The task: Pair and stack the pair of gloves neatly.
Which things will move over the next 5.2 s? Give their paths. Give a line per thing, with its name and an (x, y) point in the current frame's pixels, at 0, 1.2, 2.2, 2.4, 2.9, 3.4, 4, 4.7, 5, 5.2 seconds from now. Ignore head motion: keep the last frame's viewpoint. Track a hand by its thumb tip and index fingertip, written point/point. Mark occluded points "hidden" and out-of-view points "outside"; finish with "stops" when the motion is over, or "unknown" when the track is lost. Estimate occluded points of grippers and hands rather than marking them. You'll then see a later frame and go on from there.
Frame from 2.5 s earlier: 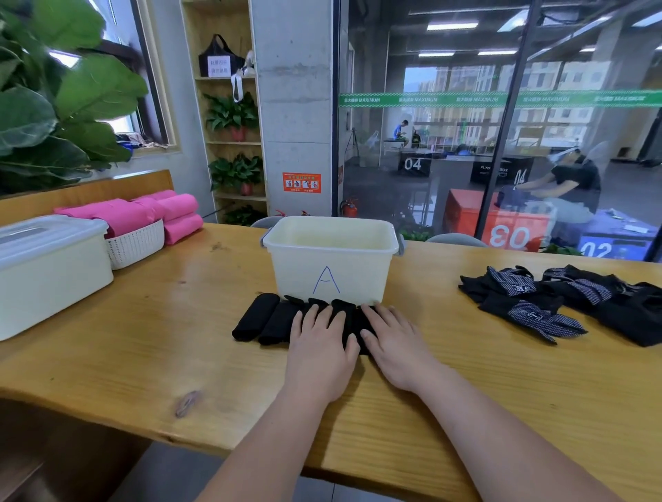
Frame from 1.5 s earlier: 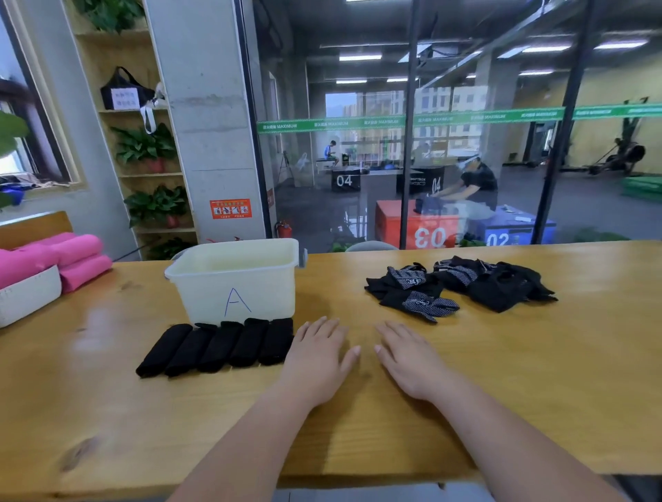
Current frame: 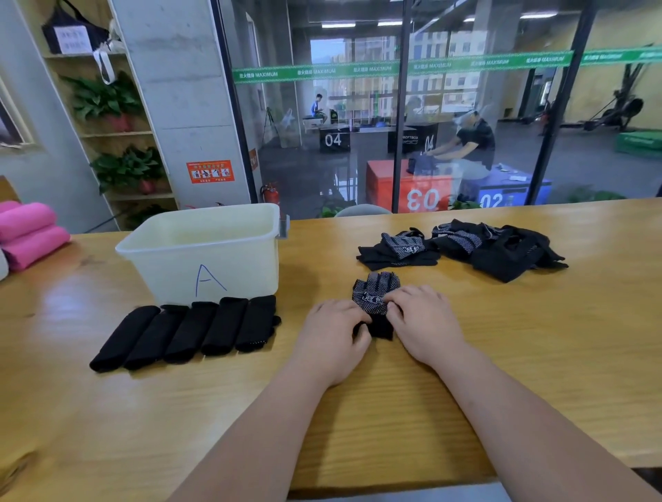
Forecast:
black glove with grip dots: (376, 300) (368, 316) (355, 297) stops
black glove with grip dots: (403, 244) (403, 244) (403, 244) (403, 244) (403, 244) (397, 239) (399, 270) (421, 270) (419, 221) (421, 283)
left hand: (364, 324)/(370, 322) (354, 318)/(351, 289) (358, 311)/(351, 289) (361, 312)/(352, 288) (362, 314)/(352, 290) (362, 315)/(352, 291) (363, 314)/(352, 292) (364, 314)/(361, 302) (366, 316)/(366, 309) (367, 317)/(366, 316)
right hand: (392, 302)/(384, 302) (380, 326)/(376, 325) (379, 286)/(384, 272) (376, 266)/(384, 256) (379, 268)/(385, 256) (393, 261)/(394, 249) (396, 261)/(395, 257) (449, 219)/(422, 223) (456, 231)/(456, 206) (451, 303)/(454, 305)

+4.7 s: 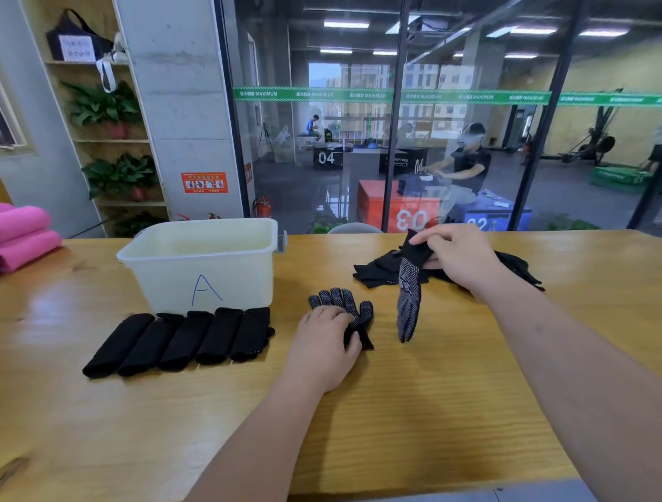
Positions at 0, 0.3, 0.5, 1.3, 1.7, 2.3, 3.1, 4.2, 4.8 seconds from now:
black glove with grip dots: (348, 311) (348, 309) (348, 309) (317, 285) stops
black glove with grip dots: (410, 288) (409, 242) (410, 301) (371, 307) (378, 313) (378, 312) (381, 319) (363, 308) (358, 310)
black glove with grip dots: hidden hidden hidden (394, 261) (394, 261) (378, 264) (407, 264) (401, 322) (395, 316)
left hand: (356, 329)/(352, 317) (357, 330)/(357, 324) (358, 331)/(357, 330) (350, 321)/(339, 298) (367, 332)/(368, 311) (368, 334)/(366, 313) (370, 331)/(365, 321) (362, 322)/(358, 304) (363, 325)/(356, 304)
right hand: (436, 242)/(412, 245) (443, 253)/(443, 230) (437, 320)/(439, 323) (377, 320)/(371, 319) (382, 283)/(389, 272) (389, 267)/(392, 259) (425, 223)/(426, 224) (391, 300)/(385, 289) (362, 284)/(370, 279)

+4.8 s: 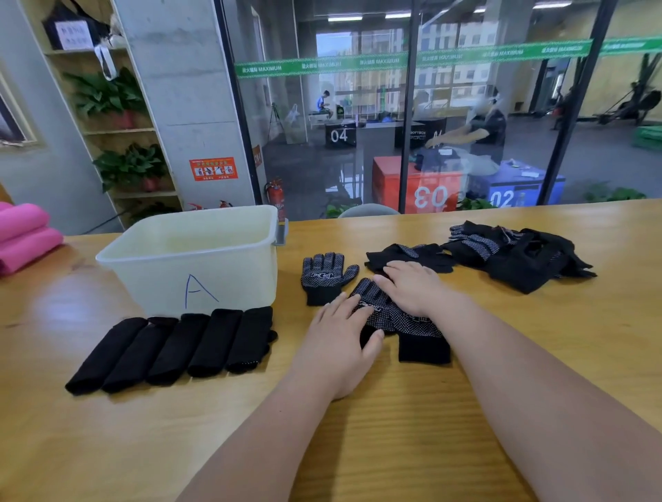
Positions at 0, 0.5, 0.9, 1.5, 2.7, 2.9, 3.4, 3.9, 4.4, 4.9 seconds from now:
black glove with grip dots: (372, 307) (372, 305) (374, 304) (375, 307) (374, 315) (368, 325) (342, 357) (336, 353) stops
black glove with grip dots: (409, 257) (403, 252) (368, 214) (380, 266) (387, 296) stops
black glove with grip dots: hidden hidden hidden hidden (429, 320) (431, 325) (407, 344) (411, 408) (387, 413) (400, 390)
left hand: (379, 327)/(371, 300) (380, 326)/(371, 302) (380, 326)/(370, 302) (379, 324)/(371, 301) (379, 337)/(373, 335) (372, 349)/(363, 350) (339, 380)/(335, 385) (335, 376)/(331, 380) (339, 378)/(335, 374) (348, 383)/(348, 346)
right hand: (377, 275)/(386, 268) (379, 267)/(383, 267) (426, 217)/(414, 197) (430, 274)/(422, 268) (474, 312)/(457, 303) (484, 313)/(454, 294) (482, 300)/(418, 282) (414, 274)/(406, 272) (408, 380)/(409, 368) (423, 346)/(420, 315)

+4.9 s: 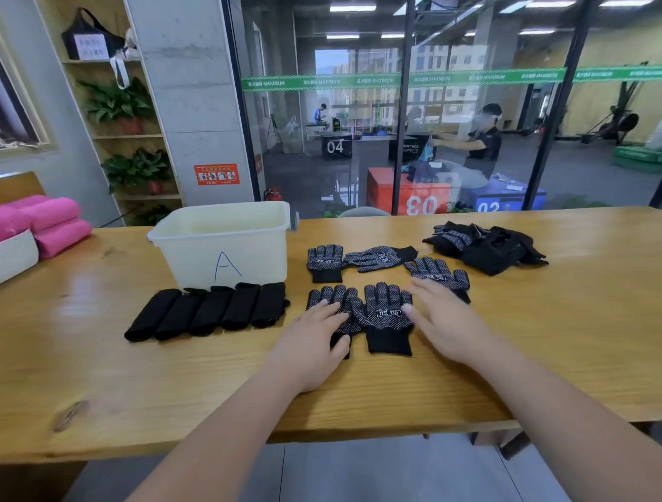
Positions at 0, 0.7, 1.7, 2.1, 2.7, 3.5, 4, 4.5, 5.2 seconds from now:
black glove with grip dots: (338, 312) (340, 318) (333, 316) (329, 308) (355, 322) (399, 267) (402, 232) (380, 299) (384, 304)
black glove with grip dots: (386, 317) (396, 313) (392, 315) (391, 303) (389, 300) (389, 300) (389, 300) (389, 300) (384, 309)
left hand: (347, 332)/(348, 308) (364, 317)/(352, 292) (345, 318)/(343, 329) (353, 329)/(345, 329) (357, 315)/(356, 318) (364, 321)/(362, 308) (378, 332)/(367, 307) (376, 330)/(363, 305) (376, 331)/(358, 303)
right hand: (405, 306)/(403, 286) (380, 309)/(388, 289) (386, 322)/(382, 328) (386, 325)/(381, 326) (363, 336)/(366, 331) (402, 228)/(394, 220) (413, 203)/(406, 195) (391, 311)/(384, 305) (394, 335)/(387, 330)

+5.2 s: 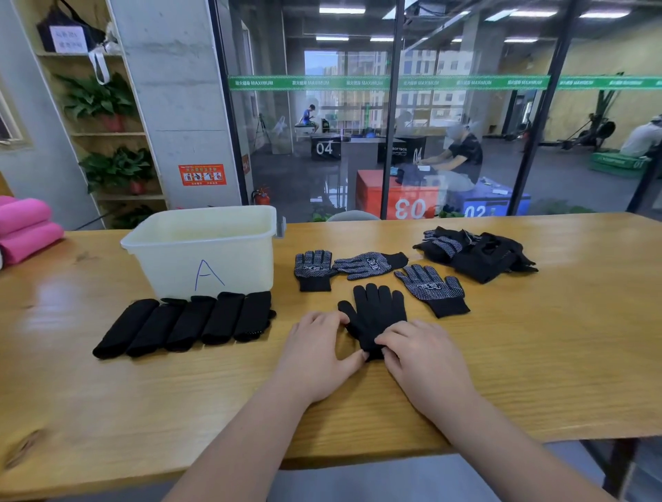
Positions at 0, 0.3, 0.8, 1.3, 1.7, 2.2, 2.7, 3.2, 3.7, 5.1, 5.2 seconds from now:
black glove with grip dots: (374, 316) (375, 317) (368, 325) (365, 323) (355, 334) (367, 328) (364, 323) (363, 319) (364, 319) (364, 324) (364, 326)
black glove with grip dots: (376, 329) (374, 328) (370, 330) (361, 325) (353, 338) (363, 336) (359, 341) (360, 338) (364, 339) stops
left hand: (367, 345)/(348, 314) (354, 329)/(352, 309) (369, 346)/(350, 312) (332, 316)/(330, 304) (339, 328)/(340, 309) (360, 339)/(351, 321) (363, 349)/(355, 351) (366, 356)/(359, 334) (357, 347)/(356, 336) (354, 337)/(354, 322) (353, 336)/(353, 317)
right hand: (385, 349)/(378, 343) (382, 342)/(377, 341) (363, 313)/(370, 295) (341, 305)/(355, 284) (347, 307)/(356, 277) (378, 342)/(376, 314) (372, 365)/(375, 350) (379, 344)/(378, 336) (382, 338)/(382, 333) (386, 335)/(377, 323) (387, 333)/(379, 323)

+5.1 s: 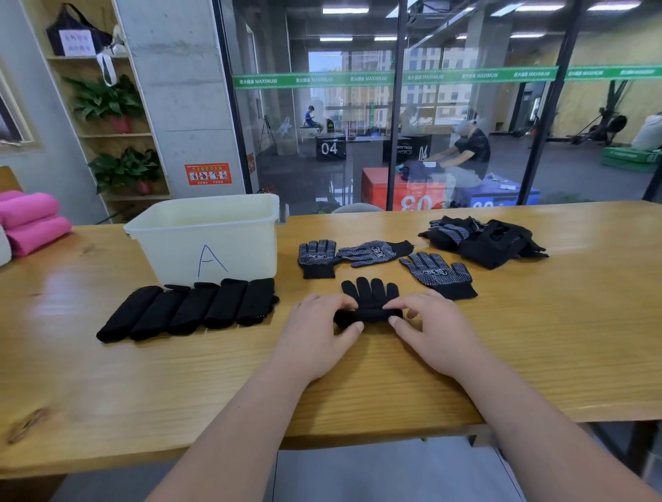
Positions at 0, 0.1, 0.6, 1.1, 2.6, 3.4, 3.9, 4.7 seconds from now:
black glove with grip dots: (368, 306) (369, 308) (372, 318) (372, 316) (361, 325) (322, 346) (212, 387) (84, 385)
black glove with grip dots: (368, 309) (369, 311) (372, 320) (372, 318) (361, 325) (322, 346) (212, 387) (84, 385)
left hand: (358, 319)/(358, 305) (357, 318)/(357, 299) (352, 313)/(360, 307) (355, 328)/(356, 306) (335, 300)/(335, 287) (310, 328)/(306, 303) (196, 376)/(200, 343) (42, 383)/(60, 363)
right hand: (391, 318)/(382, 305) (392, 315)/(384, 305) (397, 320)/(384, 314) (390, 329)/(382, 303) (370, 331)/(357, 301) (328, 353)/(319, 315) (218, 372)/(208, 347) (83, 378)/(105, 345)

